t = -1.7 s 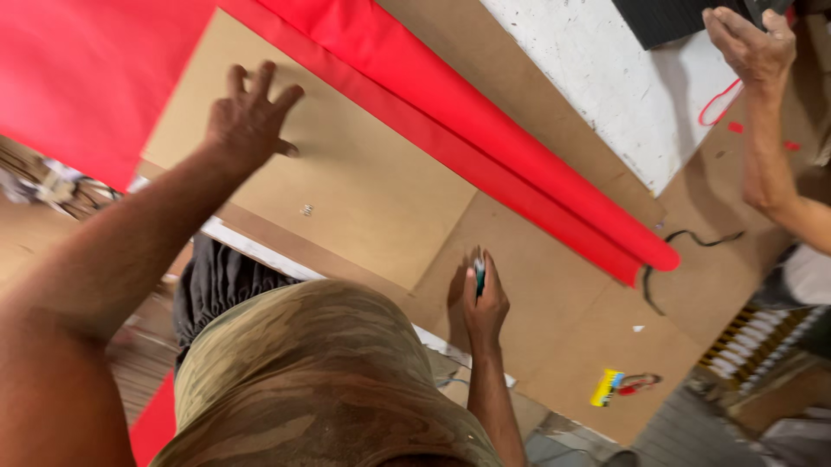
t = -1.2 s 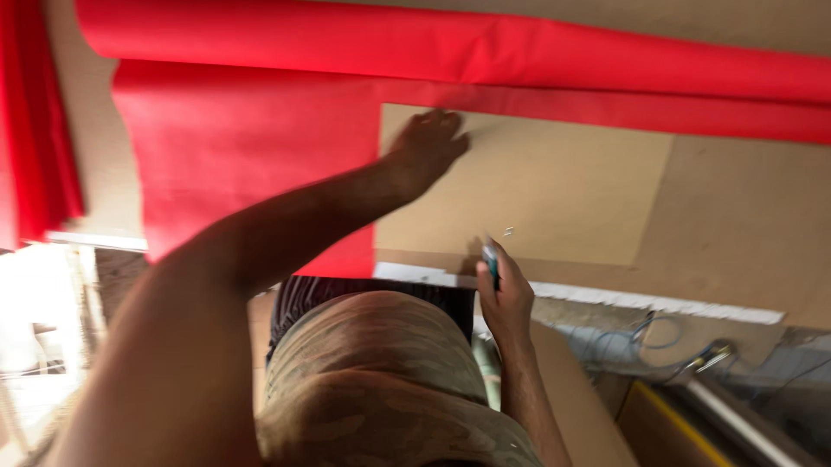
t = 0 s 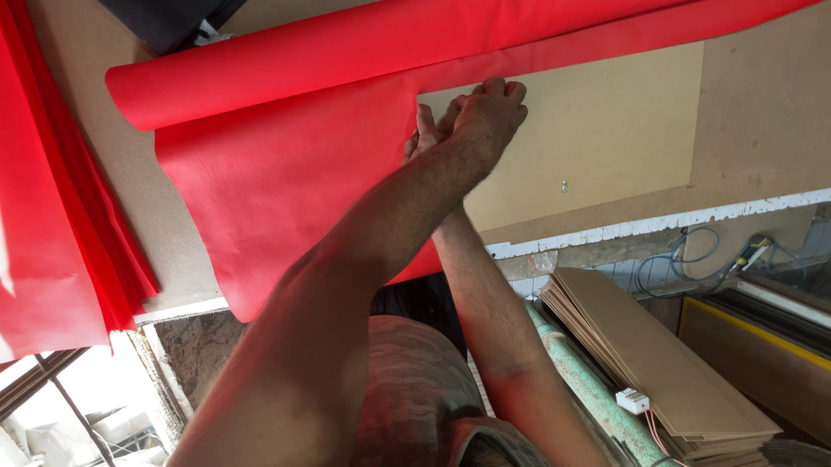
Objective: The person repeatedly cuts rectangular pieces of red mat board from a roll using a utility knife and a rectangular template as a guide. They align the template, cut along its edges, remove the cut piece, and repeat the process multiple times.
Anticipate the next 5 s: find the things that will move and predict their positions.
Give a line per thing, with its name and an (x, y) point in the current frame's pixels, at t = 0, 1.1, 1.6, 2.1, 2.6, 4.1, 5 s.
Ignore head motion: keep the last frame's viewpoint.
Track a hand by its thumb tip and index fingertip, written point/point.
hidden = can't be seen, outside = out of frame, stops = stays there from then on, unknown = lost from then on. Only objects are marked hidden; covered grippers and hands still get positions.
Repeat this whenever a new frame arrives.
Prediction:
teal utility knife: hidden (470, 275) (737, 150) (736, 138) (736, 138) (736, 138) (822, 112)
cut red rectangular sheet: hidden hidden hidden hidden outside (46, 214) hidden
left hand: (444, 154)/(490, 114) (487, 129)/(500, 111) (443, 211)/(421, 175) (464, 203)/(446, 166) (468, 188)/(438, 150) (66, 344)/(39, 384) (463, 75)/(428, 71)
right hand: (427, 111)/(416, 108) (471, 275)/(478, 249) (736, 167)/(747, 164) (718, 135)/(698, 136) outside (271, 108)/(267, 80) (801, 103)/outside

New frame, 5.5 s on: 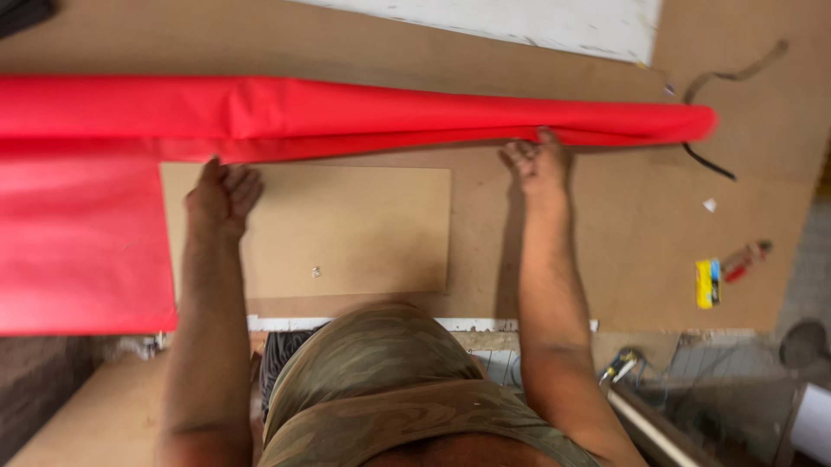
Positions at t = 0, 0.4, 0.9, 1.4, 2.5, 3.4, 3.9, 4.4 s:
tan rectangular template board: (312, 231) (312, 231) (312, 231) hidden (349, 313) (465, 235) (470, 226) (478, 226)
teal utility knife: (539, 272) (533, 281) (533, 281) hidden (481, 335) (578, 291) (587, 291) (591, 292)
roll of red sheet material: (299, 117) (407, 73) (349, 109) (258, 159) (336, 126) stops
right hand: (544, 123)/(537, 120) (592, 90)/(576, 87) (482, 225)/(476, 223) (522, 276)/(529, 278) (462, 340)/(469, 337) (564, 294)/(582, 276) (581, 292)/(586, 282) (580, 293)/(586, 283)

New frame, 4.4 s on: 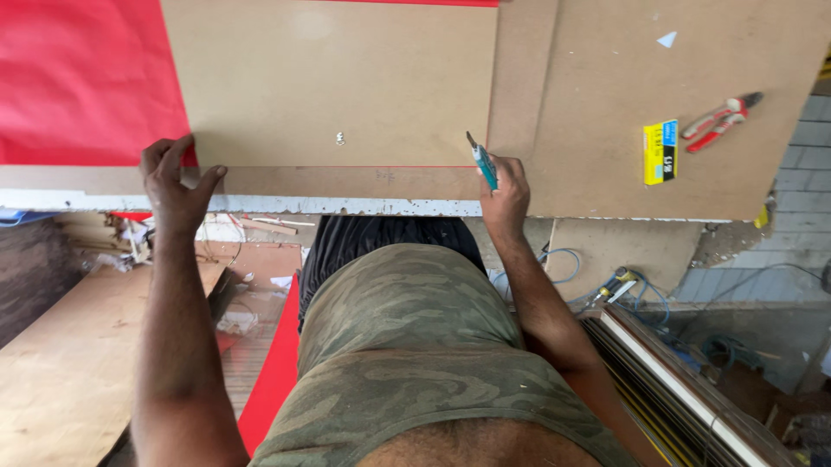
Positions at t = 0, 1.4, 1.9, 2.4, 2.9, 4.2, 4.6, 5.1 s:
tan rectangular template board: (335, 80) (339, 87) (338, 85) (355, 83) (369, 86) (314, 92) stops
teal utility knife: (483, 163) (494, 166) (490, 172) (481, 174) (487, 175) (571, 137) (388, 13) outside
left hand: (223, 171)/(192, 137) (226, 175)/(198, 143) (226, 178)/(200, 148) (225, 173)/(196, 142) (218, 166)/(200, 137) (227, 151)/(189, 131) (303, 114)/(222, 59) (270, 103)/(208, 49)
right hand: (482, 170)/(487, 157) (486, 172)/(495, 166) (487, 173)/(496, 169) (481, 173)/(490, 172) (484, 174)/(495, 177) (542, 142)/(535, 141) (388, 34)/(395, 35) outside

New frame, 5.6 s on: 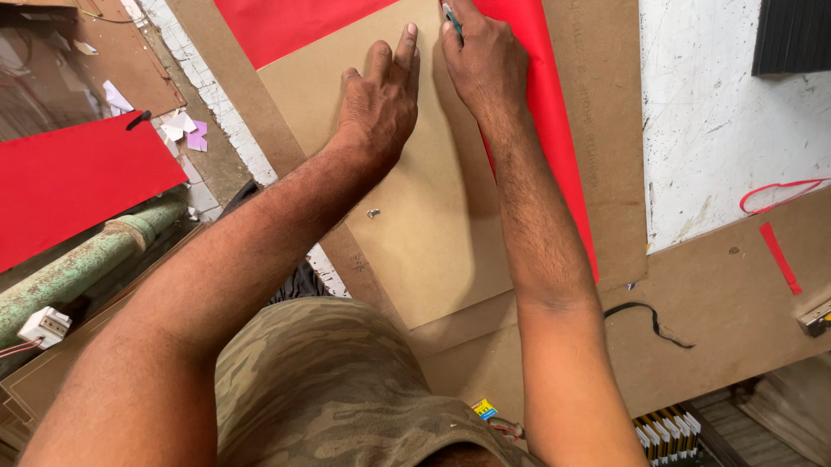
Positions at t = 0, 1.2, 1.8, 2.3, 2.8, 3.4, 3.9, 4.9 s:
teal utility knife: (452, 21) (547, 274) (560, 330) (485, 387) (350, 240) outside outside (235, 55)
left hand: (377, 109)/(400, 59) (380, 157)/(391, 54) (380, 161)/(410, 45) (382, 158)/(434, 109) (407, 108)/(436, 128) (395, 63)/(433, 129) (398, 42)/(417, 119) (406, 92)/(458, 155)
right hand: (449, 25)/(454, 7) (515, 250)/(516, 223) (531, 313)/(537, 290) (464, 356)/(472, 343) (334, 234)/(353, 224) (405, 10)/(442, 22) (393, 16)/(431, 28) (234, 85)/(270, 93)

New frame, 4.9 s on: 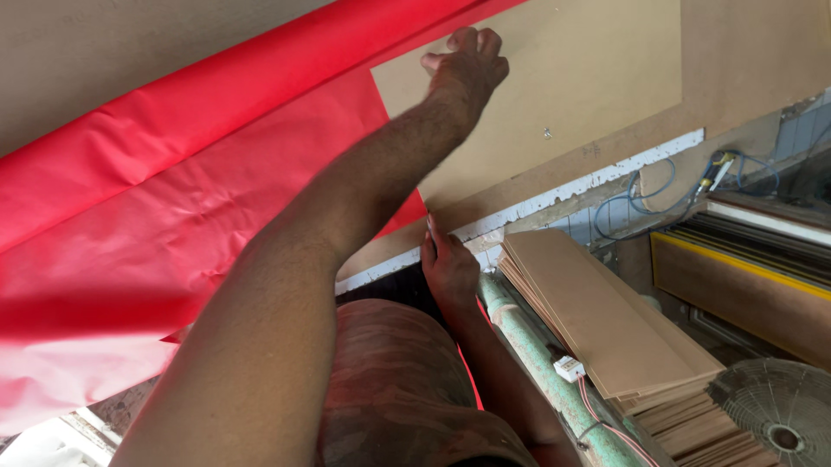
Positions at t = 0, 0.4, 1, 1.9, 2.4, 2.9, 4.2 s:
tan rectangular template board: (532, 84) (532, 84) (532, 84) (559, 85) (544, 86) (558, 89) (584, 60)
teal utility knife: (431, 236) (453, 254) (695, 91) (724, 13) stops
left hand: (430, 102)/(489, 48) (464, 85)/(492, 54) (430, 177)/(406, 148) (419, 181)/(385, 156) (423, 182)/(387, 156) (429, 185)/(397, 158) (282, 200)/(318, 144)
right hand: (426, 236)/(431, 213) (447, 249)/(455, 225) (683, 112)/(721, 88) (714, 35)/(683, 42) (684, 42)/(690, 29) (711, 49)/(686, 44) unknown

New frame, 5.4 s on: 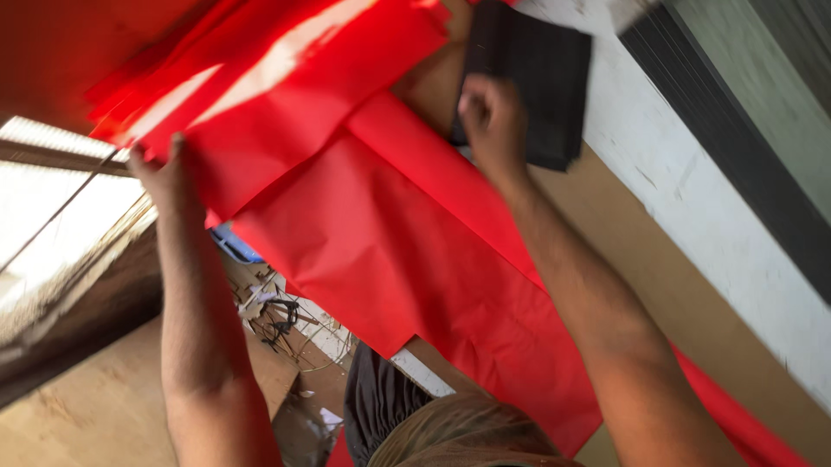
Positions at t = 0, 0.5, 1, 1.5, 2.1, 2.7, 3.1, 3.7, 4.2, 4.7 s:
tan rectangular template board: (600, 451) (600, 451) (534, 361) (555, 454) (574, 406) (485, 306) (479, 305) (491, 311) (496, 316) (509, 330)
roll of red sheet material: (487, 221) (487, 221) (650, 358) (668, 383) (655, 361) stops
left hand: (170, 114)/(130, 113) (491, 258)/(495, 226) (631, 355)/(664, 344) (669, 391)/(704, 391) (554, 371)/(539, 339) (485, 376)/(472, 340) (484, 397)/(494, 365) (487, 399)/(496, 370) (487, 398)/(497, 369) (483, 399)/(490, 378)
right hand: (458, 87)/(463, 73) (637, 452)/(648, 446) outside outside outside outside outside outside outside outside

